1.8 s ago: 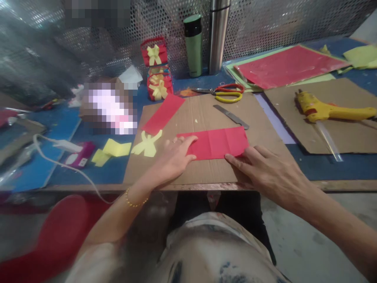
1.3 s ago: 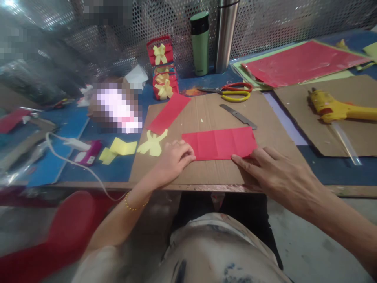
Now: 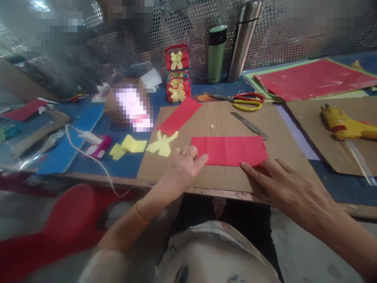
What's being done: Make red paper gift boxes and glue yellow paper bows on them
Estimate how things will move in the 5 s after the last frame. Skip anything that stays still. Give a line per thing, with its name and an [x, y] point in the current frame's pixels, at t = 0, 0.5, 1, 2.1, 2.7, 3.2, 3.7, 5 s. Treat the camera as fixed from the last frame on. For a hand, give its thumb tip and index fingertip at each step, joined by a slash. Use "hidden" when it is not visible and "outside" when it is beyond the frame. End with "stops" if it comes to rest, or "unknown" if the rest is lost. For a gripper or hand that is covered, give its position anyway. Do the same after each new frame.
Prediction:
left hand: [193, 159]/[200, 159] [193, 173]/[201, 165] [204, 169]/[223, 159] [207, 169]/[233, 160] [209, 169]/[228, 160] [213, 168]/[216, 167] [231, 163]/[222, 172] [185, 160]/[180, 172]
right hand: [259, 181]/[243, 167] [258, 181]/[244, 166] [259, 178]/[243, 164] [285, 173]/[271, 165] [250, 174]/[242, 174] [241, 179]/[234, 170] [249, 176]/[243, 176] [253, 176]/[242, 174]

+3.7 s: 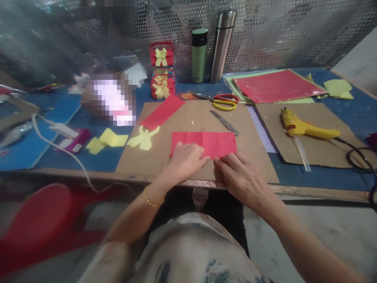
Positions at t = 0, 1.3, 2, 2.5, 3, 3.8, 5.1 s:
left hand: [207, 157]/[198, 164] [164, 155]/[160, 165] [207, 170]/[204, 159] [205, 169]/[201, 163] [203, 168]/[202, 163] [203, 164]/[204, 156] [194, 166]/[195, 157]
right hand: [220, 167]/[216, 168] [224, 167]/[215, 166] [213, 170]/[210, 161] unknown

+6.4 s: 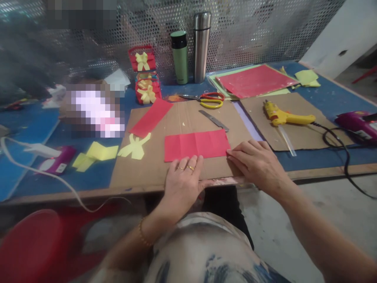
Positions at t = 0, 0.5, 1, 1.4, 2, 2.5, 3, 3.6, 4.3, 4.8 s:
creased red paper sheet: [197, 145] [192, 143] [191, 143] [192, 144] [191, 143] [191, 143] stops
left hand: [211, 178]/[200, 157] [207, 172]/[204, 158] [208, 171]/[204, 159] [207, 170]/[207, 156] [207, 169]/[210, 157] [201, 166]/[205, 159] [199, 165]/[203, 159] [202, 166]/[202, 157] [201, 167]/[203, 157] [201, 168]/[204, 160]
right hand: [229, 157]/[228, 158] [221, 164]/[223, 169] [223, 159]/[225, 169] [223, 156]/[220, 162] [221, 161]/[214, 162] [218, 160]/[210, 161] [211, 151]/[215, 152] [209, 149]/[213, 150] stops

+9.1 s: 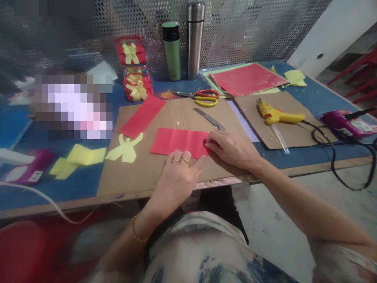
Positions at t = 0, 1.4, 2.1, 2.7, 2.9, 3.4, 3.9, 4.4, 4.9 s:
left hand: [197, 169]/[202, 156] [215, 177]/[206, 158] stops
right hand: [208, 143]/[210, 146] [217, 139]/[216, 144] [213, 157]/[210, 159] [216, 155]/[211, 151] [216, 154]/[212, 152] [214, 156]/[212, 159] [207, 150]/[214, 150] [211, 149]/[217, 148] [218, 138]/[223, 140]

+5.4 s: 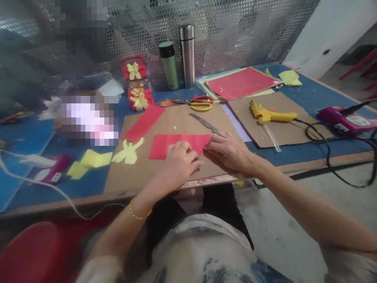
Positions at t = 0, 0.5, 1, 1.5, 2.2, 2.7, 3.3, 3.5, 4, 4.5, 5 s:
creased red paper sheet: [182, 146] [183, 146] [185, 145] [185, 146] [185, 146] [182, 145] [181, 146] [180, 146] [181, 148] [197, 150] [198, 154]
left hand: [202, 161]/[196, 161] [199, 151]/[196, 154] [196, 153]/[194, 155] [194, 158]/[194, 157] [195, 157]/[196, 155] [195, 165]/[197, 156] [193, 170]/[195, 162] [199, 179]/[197, 162] [164, 169]/[165, 159] [214, 194]/[200, 167] [188, 188]/[194, 180]
right hand: [206, 151]/[205, 154] [205, 151]/[205, 153] [205, 151]/[206, 153] [206, 150]/[205, 152] [206, 151]/[204, 153] [207, 151]/[205, 153] [213, 144]/[207, 146] [211, 152]/[203, 151] [196, 164]/[200, 160] [202, 178]/[197, 164] [202, 184]/[198, 171]

